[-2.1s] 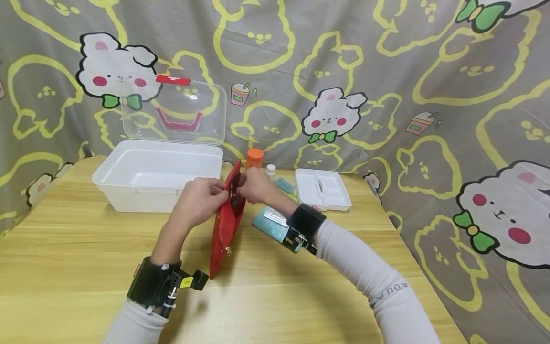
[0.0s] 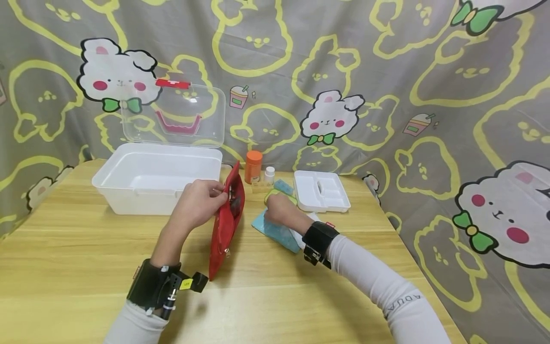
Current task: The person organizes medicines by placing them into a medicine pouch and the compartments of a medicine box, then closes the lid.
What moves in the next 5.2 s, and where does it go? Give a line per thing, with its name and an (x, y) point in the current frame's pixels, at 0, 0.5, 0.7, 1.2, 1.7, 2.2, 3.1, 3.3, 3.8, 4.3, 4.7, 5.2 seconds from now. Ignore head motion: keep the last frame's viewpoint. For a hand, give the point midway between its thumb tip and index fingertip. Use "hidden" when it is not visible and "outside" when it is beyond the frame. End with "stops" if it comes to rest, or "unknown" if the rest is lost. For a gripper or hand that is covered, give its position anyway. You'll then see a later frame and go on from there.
pill blister pack: hidden (283, 224) (282, 221) (276, 213) (271, 208) (265, 198) (251, 185) (247, 188) (237, 199) (233, 204) hidden hidden
right hand: (272, 213) (274, 207) (274, 204) (273, 200) (269, 197) (267, 186) (257, 171) (252, 175) (242, 188) (233, 198) (235, 201) (237, 196)

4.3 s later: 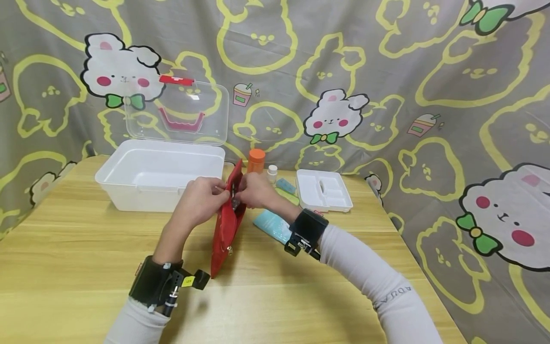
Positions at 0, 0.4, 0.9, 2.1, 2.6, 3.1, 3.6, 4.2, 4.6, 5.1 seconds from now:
white sachet: (304, 232) (304, 232) (304, 232) (304, 232) (311, 234) (311, 234) (313, 236) (315, 237) (313, 239) (304, 230)
right hand: (236, 197) (238, 199) (240, 194) (302, 216) (304, 223) (305, 223) (309, 226) (313, 223) (314, 221) (305, 214)

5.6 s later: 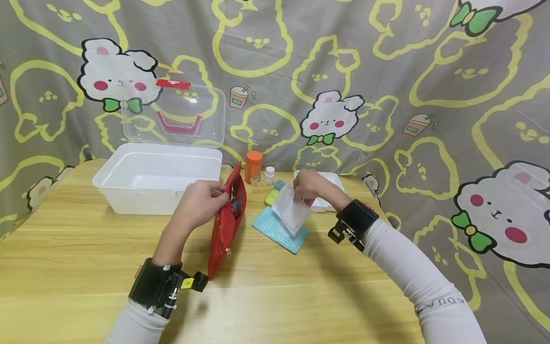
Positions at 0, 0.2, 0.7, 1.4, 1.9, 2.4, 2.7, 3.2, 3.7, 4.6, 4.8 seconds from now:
white sachet: (290, 209) (287, 200) (269, 189) (247, 206) (243, 209) (240, 214) (238, 216) (237, 214) (236, 207) hidden hidden
right hand: (297, 199) (292, 190) (276, 182) (254, 196) (246, 204) (240, 213) (235, 211) (235, 215) (232, 208) (257, 196) (268, 208)

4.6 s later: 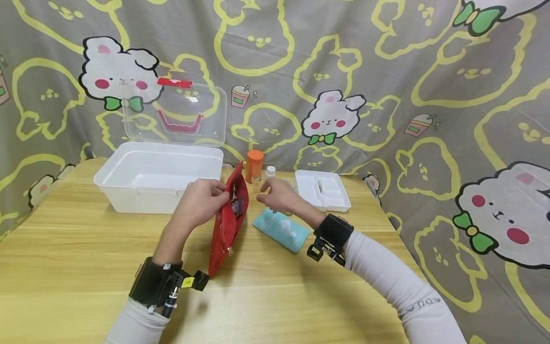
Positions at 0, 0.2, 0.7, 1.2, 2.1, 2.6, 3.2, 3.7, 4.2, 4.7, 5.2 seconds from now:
light blue packet: (281, 229) (281, 229) (281, 229) (280, 230) (281, 232) (282, 233) (286, 234) (284, 233) (283, 228) (280, 212) (274, 201)
right hand: (259, 196) (269, 207) (281, 225) (281, 230) (283, 228) (283, 230) (285, 228) (286, 223) (286, 216) (281, 199) (276, 186)

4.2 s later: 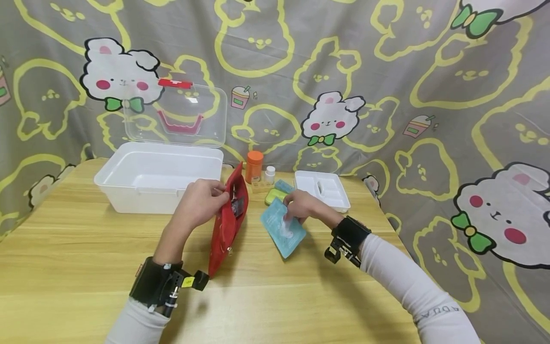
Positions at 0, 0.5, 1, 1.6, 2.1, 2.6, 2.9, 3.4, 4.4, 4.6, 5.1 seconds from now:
light blue packet: (283, 227) (280, 212) (274, 201) (258, 200) (252, 205) (245, 206) (240, 208) (239, 205) (237, 205) (240, 208) (240, 208)
right hand: (286, 216) (281, 200) (276, 186) (262, 184) (254, 192) (245, 196) (241, 205) (240, 216) (240, 216) (243, 206) (266, 187)

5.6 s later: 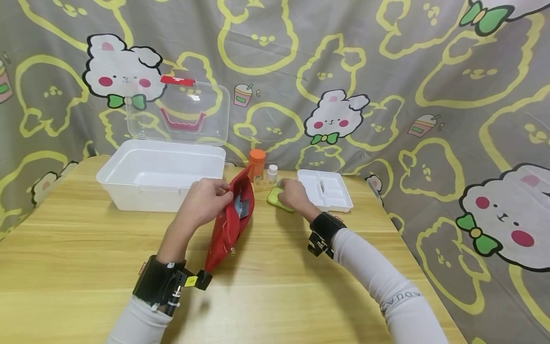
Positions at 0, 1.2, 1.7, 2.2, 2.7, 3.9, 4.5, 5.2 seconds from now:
yellow-green pill case: (279, 200) (282, 205) (281, 207) (281, 208) (281, 208) (279, 207) (277, 205) (264, 195)
right hand: (282, 192) (281, 206) (279, 209) (280, 207) (284, 201) (282, 201) (282, 199) (270, 185)

